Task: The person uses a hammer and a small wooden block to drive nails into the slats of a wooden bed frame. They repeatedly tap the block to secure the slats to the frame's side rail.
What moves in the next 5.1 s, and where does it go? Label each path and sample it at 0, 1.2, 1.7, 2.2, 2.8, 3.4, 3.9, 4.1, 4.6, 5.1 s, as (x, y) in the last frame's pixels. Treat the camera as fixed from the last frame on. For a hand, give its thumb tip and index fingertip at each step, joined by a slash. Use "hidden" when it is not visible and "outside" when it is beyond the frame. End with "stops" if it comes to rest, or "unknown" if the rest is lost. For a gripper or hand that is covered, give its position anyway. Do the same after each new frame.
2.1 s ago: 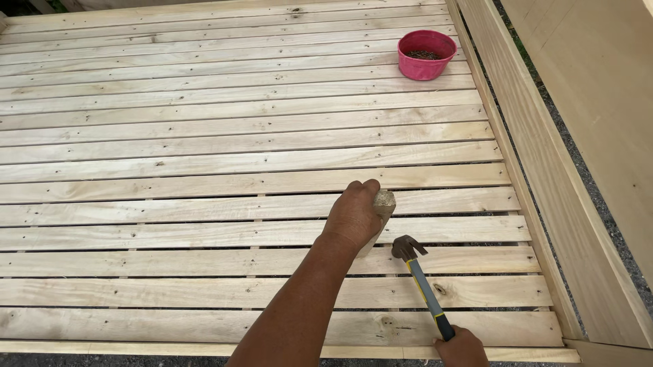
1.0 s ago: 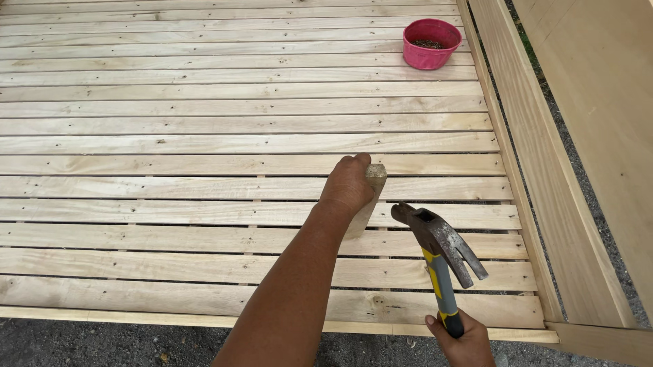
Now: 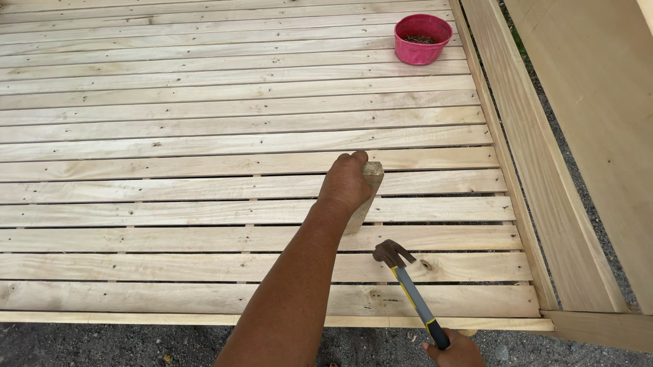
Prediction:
claw hammer with yellow, grey and black handle: (417, 301) (410, 324) (448, 279) (431, 274) (419, 266) (415, 267) (421, 267) (421, 269) (427, 278) (427, 281)
small tapered wooden block: (364, 197) (356, 203) (415, 156) (415, 192) stops
left hand: (366, 186)/(366, 161) (361, 185)/(361, 164) (408, 173)/(403, 156) (397, 194)/(396, 168) (386, 196)/(388, 170) (379, 199)/(380, 173) (391, 199)/(391, 172) (395, 200)/(395, 173) (398, 204)/(399, 177) (399, 203)/(398, 178)
right hand: (414, 339)/(428, 330) (410, 334)/(423, 340) (413, 287)/(418, 301) (407, 269)/(400, 291) (396, 255)/(391, 287) (389, 260)/(385, 293) (389, 261)/(393, 288) (390, 261)/(405, 286) (393, 268)/(407, 297) (391, 271)/(404, 299)

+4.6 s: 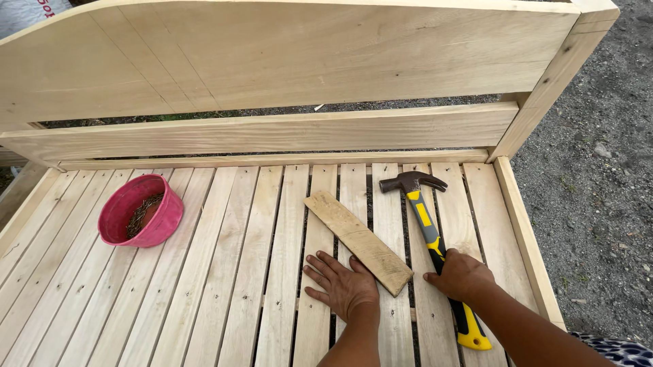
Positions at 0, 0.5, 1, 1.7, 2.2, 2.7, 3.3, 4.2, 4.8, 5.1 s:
claw hammer with yellow, grey and black handle: (433, 243) (432, 243) (429, 246) (421, 238) (424, 238) (470, 237) (477, 232) (468, 231) (484, 224) (478, 219)
small tapered wooden block: (358, 242) (358, 242) (358, 242) (352, 239) (352, 227) (426, 238) (422, 239) (432, 176) (422, 177) (425, 172)
left hand: (351, 259)/(316, 253) (351, 259)/(317, 254) (350, 259)/(316, 254) (360, 243)/(325, 239) (382, 270)/(349, 232) (426, 252)/(411, 228) (409, 236)/(414, 239) (439, 163)/(421, 164) (414, 155)/(402, 165) (412, 154)/(399, 161)
right hand: (425, 278)/(451, 267) (425, 280)/(451, 270) (425, 284)/(449, 272) (423, 278)/(436, 280) (411, 274)/(417, 275) (449, 271)/(457, 275) (474, 258)/(476, 254) (463, 261)/(474, 260) (475, 246)/(489, 250) (480, 249)/(490, 247)

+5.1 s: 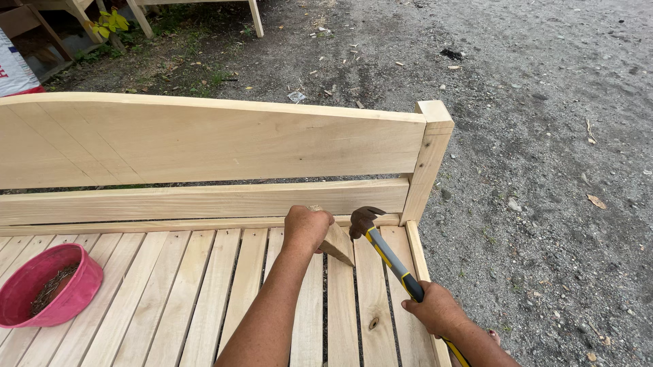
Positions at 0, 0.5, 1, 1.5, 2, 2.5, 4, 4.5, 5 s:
claw hammer with yellow, grey and black handle: (402, 273) (408, 277) (408, 230) (407, 235) (382, 247) (408, 252) (392, 276) (401, 282) (392, 277)
small tapered wooden block: (333, 239) (332, 237) (335, 229) (348, 235) (349, 236) (341, 234) (341, 231) (342, 226) (345, 227)
left hand: (330, 218)/(322, 223) (326, 215)/(319, 219) (290, 194)/(302, 189) (301, 216)/(312, 207) (368, 244)/(344, 215) (356, 233)/(342, 208) (355, 243)/(338, 216) (356, 240)/(341, 215) (359, 240)/(343, 215)
right hand: (404, 304)/(415, 301) (414, 303)/(425, 300) (413, 271)/(425, 270) (406, 272)/(424, 277) (381, 279)/(397, 283) (413, 278)/(426, 276) (385, 308)/(395, 307) (376, 301)/(391, 302) (377, 310)/(394, 306)

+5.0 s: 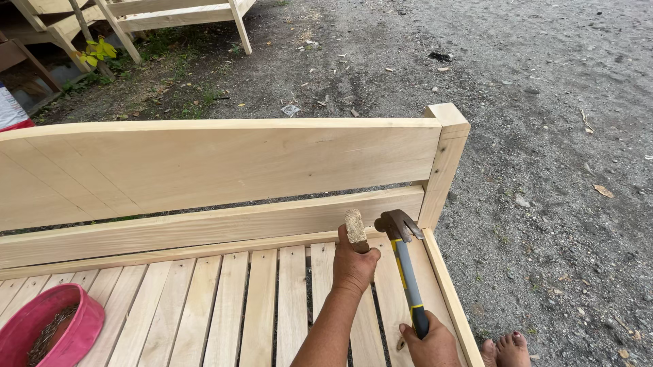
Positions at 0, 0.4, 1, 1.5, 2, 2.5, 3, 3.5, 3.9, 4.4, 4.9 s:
claw hammer with yellow, grey and black handle: (411, 287) (412, 285) (412, 281) (415, 282) (416, 287) (415, 298) (422, 282) (466, 293) (460, 284) (449, 288) (425, 252)
right hand: (399, 325)/(416, 318) (406, 318)/(421, 319) (408, 315)/(423, 313) (413, 317)/(426, 317) (409, 321)/(426, 317) (406, 336)/(425, 332) (435, 319)/(443, 312) (486, 282)/(473, 278) (479, 273)/(465, 267) (470, 315)/(470, 303) (419, 293)/(435, 285)

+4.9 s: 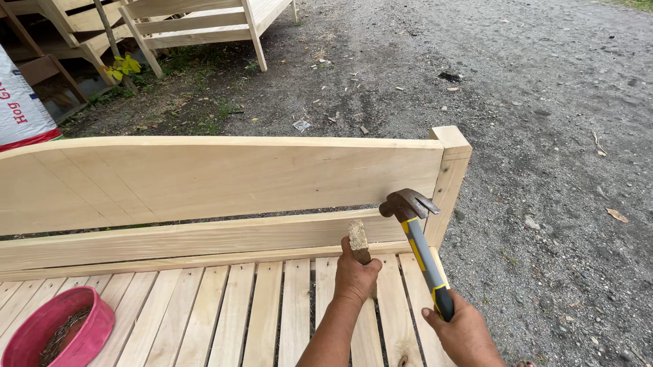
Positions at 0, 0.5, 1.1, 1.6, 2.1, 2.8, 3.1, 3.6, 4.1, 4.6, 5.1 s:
claw hammer with yellow, grey and black handle: (430, 270) (417, 288) (419, 318) (438, 292) (419, 305) (424, 298) (414, 302) (421, 292) (421, 302) (416, 304) (416, 311)
small tapered wooden block: (361, 252) (364, 249) (371, 244) (360, 246) (360, 250) (362, 250) (366, 251) (370, 257) (374, 279) (357, 273) (398, 302)
left hand: (375, 262)/(356, 240) (379, 259)/(359, 238) (387, 257)/(361, 216) (380, 258)/(357, 228) (378, 261)/(357, 234) (380, 260)/(359, 233) (383, 263)/(361, 235) (384, 269)/(365, 240) (387, 284)/(371, 253) (378, 278)/(359, 250) (406, 303)/(390, 271)
right hand: (423, 312)/(439, 304) (405, 323)/(421, 322) (417, 348)/(428, 342) (428, 310)/(441, 311) (413, 318)/(427, 317) (423, 315)/(435, 312) (414, 316)/(426, 313) (419, 311)/(433, 312) (418, 317)/(433, 317) (415, 324)/(429, 324) (412, 334)/(424, 330)

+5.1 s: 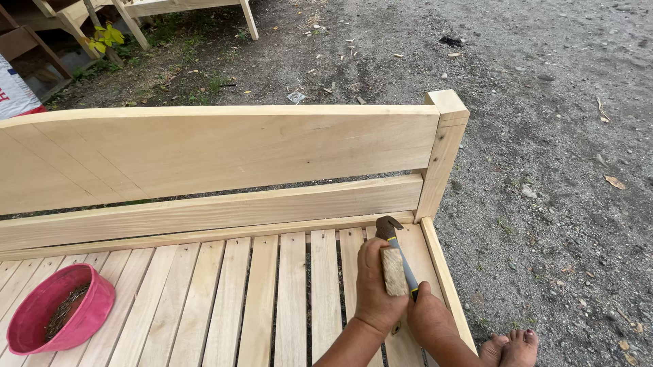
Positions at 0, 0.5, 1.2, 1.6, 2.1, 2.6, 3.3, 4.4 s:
claw hammer with yellow, grey and black handle: (411, 280) (411, 280) (409, 269) (399, 265) (397, 266) (397, 267) (406, 286) (402, 283)
small tapered wooden block: (393, 272) (354, 269) (362, 285) (364, 284) (367, 287) (371, 293) (441, 282) (277, 254)
left hand: (401, 273)/(385, 243) (371, 281)/(357, 246) (376, 288)/(358, 254) (378, 289)/(359, 255) (379, 289)/(362, 255) (381, 294)/(366, 260) (465, 299)/(465, 266) (287, 264)/(265, 231)
right hand: (407, 301)/(419, 297) (410, 300)/(423, 298) (411, 285)/(424, 281) (399, 276)/(411, 271) (399, 279)/(409, 272) (396, 282)/(407, 275) (394, 294)/(409, 295) (389, 308)/(409, 286)

